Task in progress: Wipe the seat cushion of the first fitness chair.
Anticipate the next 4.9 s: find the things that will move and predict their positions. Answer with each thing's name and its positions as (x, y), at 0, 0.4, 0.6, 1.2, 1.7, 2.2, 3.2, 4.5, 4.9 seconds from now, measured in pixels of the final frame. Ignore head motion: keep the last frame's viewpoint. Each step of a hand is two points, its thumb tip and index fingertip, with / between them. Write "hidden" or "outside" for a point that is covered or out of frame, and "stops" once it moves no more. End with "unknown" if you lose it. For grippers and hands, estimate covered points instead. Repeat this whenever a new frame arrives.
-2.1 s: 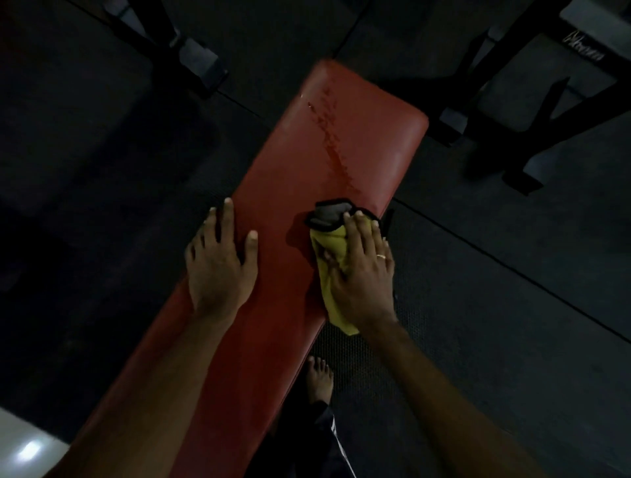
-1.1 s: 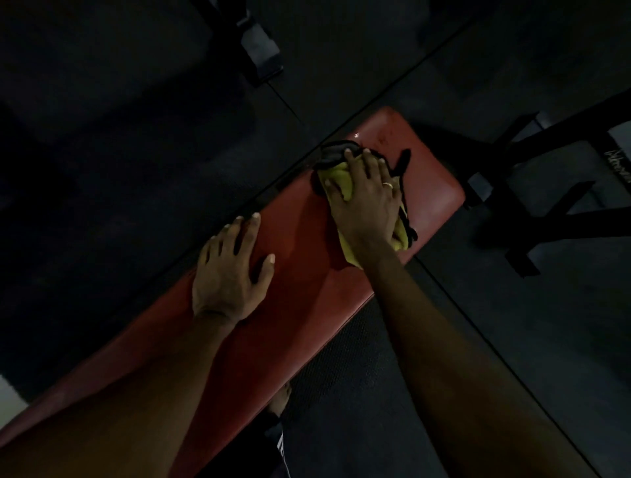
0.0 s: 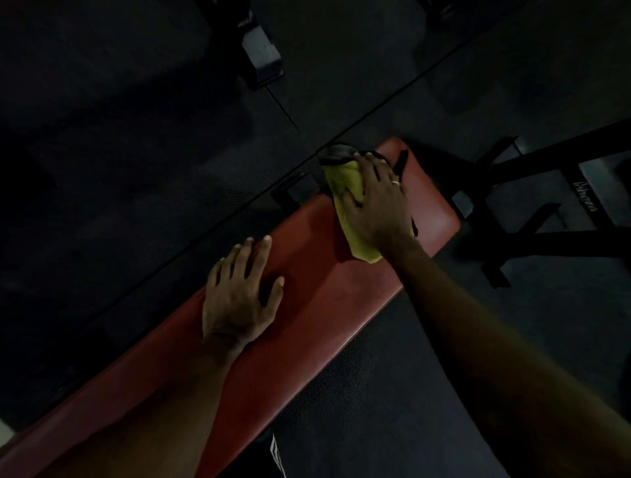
yellow cleaning cloth with black trim: (361, 201) (361, 285) (380, 275) (378, 281) (412, 263) (421, 225) (413, 204) (441, 206) (457, 234)
left hand: (279, 278)/(261, 238) (277, 281)/(261, 241) (278, 280)/(260, 239) (281, 277)/(264, 238) (330, 211)/(313, 185) (337, 202)/(320, 175) (345, 208)/(322, 181) (390, 169)/(366, 144) (390, 170)/(365, 145)
right hand: (342, 188)/(359, 158) (348, 273)/(377, 243) (372, 262)/(409, 247) (373, 269)/(401, 244) (416, 245)/(434, 225) (408, 206)/(428, 187) (396, 186)/(417, 168) (430, 179)/(425, 174) (452, 206)/(449, 207)

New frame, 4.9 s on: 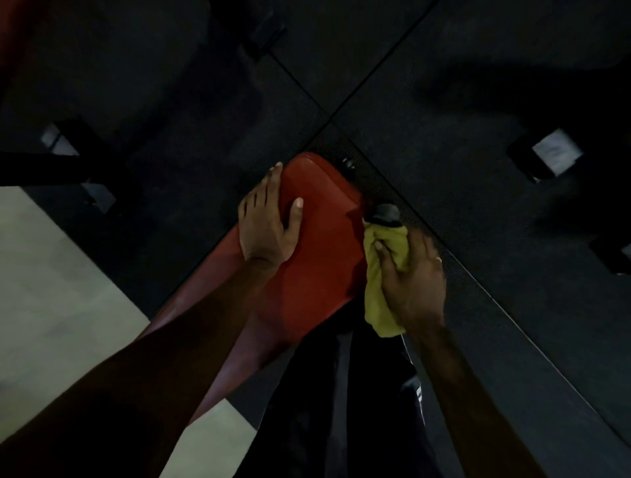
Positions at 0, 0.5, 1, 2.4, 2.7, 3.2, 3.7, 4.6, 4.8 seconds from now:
yellow cleaning cloth with black trim: (386, 270) (381, 258) (375, 252) (292, 195) (315, 220) (349, 244) (347, 252) (319, 314) (317, 313)
left hand: (298, 197)/(276, 167) (297, 197)/(275, 168) (296, 197)/(273, 168) (250, 251)/(234, 220) (250, 250)/(237, 219) (256, 252)/(236, 219) stops
right hand: (376, 237)/(395, 228) (367, 232)/(386, 213) (350, 224)/(374, 203) (260, 180)/(282, 159) (295, 200)/(325, 172) (334, 223)/(370, 206) (333, 230)/(370, 210) (325, 296)/(366, 294) (318, 301)/(358, 302)

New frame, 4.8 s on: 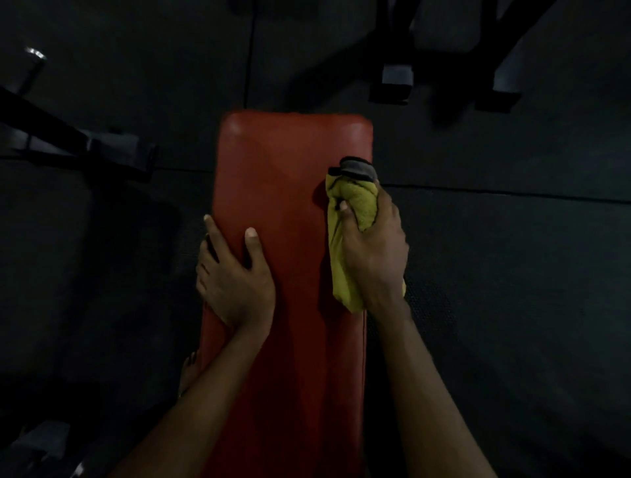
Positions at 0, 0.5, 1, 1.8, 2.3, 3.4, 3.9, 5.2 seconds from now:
yellow cleaning cloth with black trim: (355, 233) (352, 276) (350, 289) (253, 253) (241, 256) (371, 361) (373, 382) (223, 355)
left hand: (250, 233)/(207, 220) (258, 255)/(211, 223) (253, 258)/(209, 230) (220, 355)/(181, 318) (220, 363)/(186, 325) (236, 362)/(198, 320) (237, 359)/(200, 322) outside/(174, 450)
right hand: (344, 210)/(377, 186) (348, 249)/(368, 243) (345, 265)/(367, 254) (211, 249)/(221, 212) (198, 251)/(215, 220) (368, 330)/(365, 319) (372, 362)/(368, 346) (184, 370)/(190, 332)

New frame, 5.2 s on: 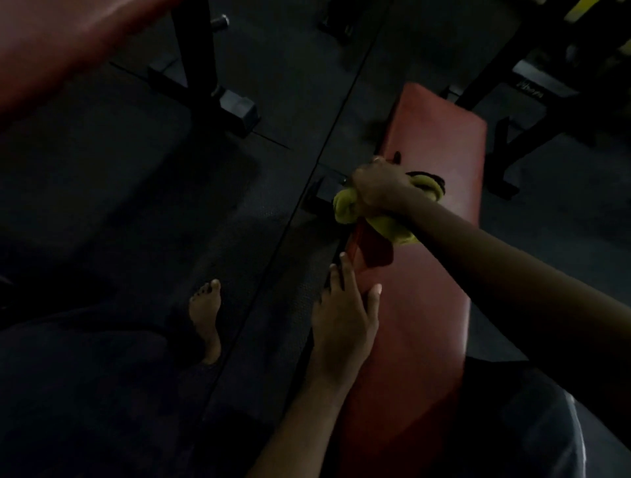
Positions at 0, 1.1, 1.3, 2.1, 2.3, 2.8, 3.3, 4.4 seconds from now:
yellow cleaning cloth with black trim: (388, 207) (363, 274) (364, 258) (479, 300) (473, 324) (467, 343) (462, 338) (463, 428)
left hand: (377, 291)/(339, 257) (365, 330)/(325, 317) (367, 328)/(326, 311) (375, 309)/(349, 272) (389, 301)/(356, 265) (389, 298)/(355, 263) (390, 299)/(359, 262) (359, 390)/(331, 343)
right hand: (347, 213)/(360, 190) (321, 268)/(327, 252) (324, 260)/(330, 236) (487, 273)/(488, 278) (480, 299)/(477, 297) (478, 316)/(478, 318) (479, 309)/(474, 312) (471, 395)/(467, 396)

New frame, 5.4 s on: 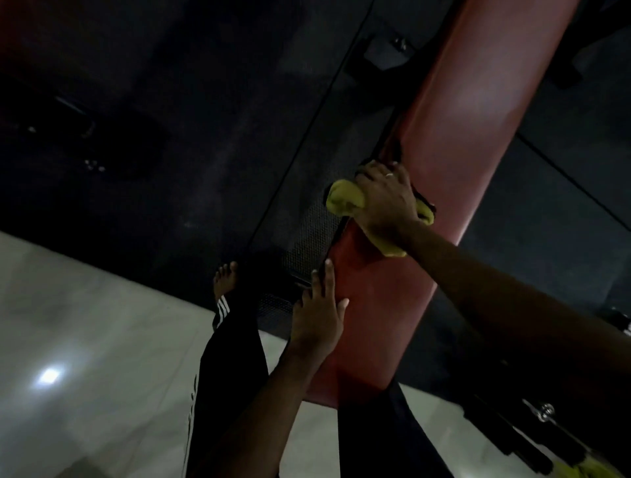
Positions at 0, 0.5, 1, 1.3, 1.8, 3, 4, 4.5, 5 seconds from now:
yellow cleaning cloth with black trim: (379, 209) (371, 232) (354, 272) (344, 286) (329, 319) (332, 409) (352, 411) (382, 401) (402, 371)
left hand: (346, 300)/(326, 262) (339, 308)/(320, 270) (318, 354)/(300, 319) (310, 357)/(294, 326) (284, 385)/(276, 365) (311, 324)/(311, 300) (342, 339)/(313, 303) (358, 343)/(312, 298) (382, 318)/(338, 269)
right hand: (343, 204)/(357, 188) (339, 229)/(350, 208) (321, 272)/(329, 253) (306, 295)/(316, 270) (302, 317)/(306, 294) (318, 414)/(326, 387) (365, 412)/(381, 398) (395, 384)/(396, 375) (412, 359)/(411, 352)

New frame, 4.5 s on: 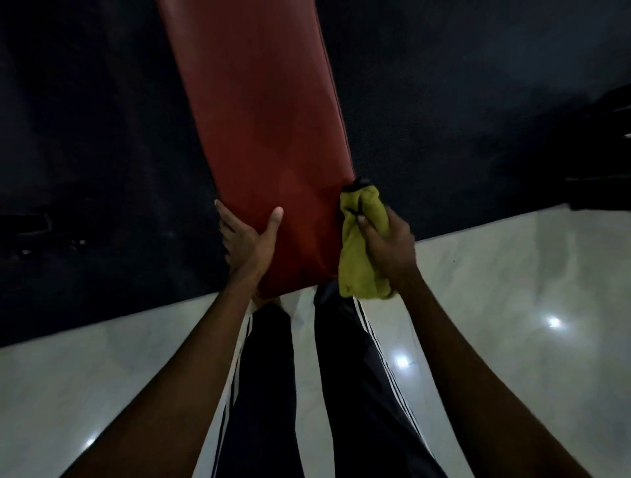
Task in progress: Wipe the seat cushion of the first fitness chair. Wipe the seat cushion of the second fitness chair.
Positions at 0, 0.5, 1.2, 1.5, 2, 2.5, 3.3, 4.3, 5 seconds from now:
yellow cleaning cloth with black trim: (363, 241) (356, 198) (351, 141) (335, 90) (355, 131) outside hidden outside outside
left hand: (282, 205)/(217, 200) (286, 163)/(204, 153) (274, 132)/(192, 122) (275, 132)/(193, 122) (259, 121)/(177, 117) outside unknown
right hand: (360, 217)/(363, 208) (356, 178)/(356, 173) (343, 111)/(341, 109) (328, 61)/(330, 54) (338, 95)/(354, 82) outside unknown

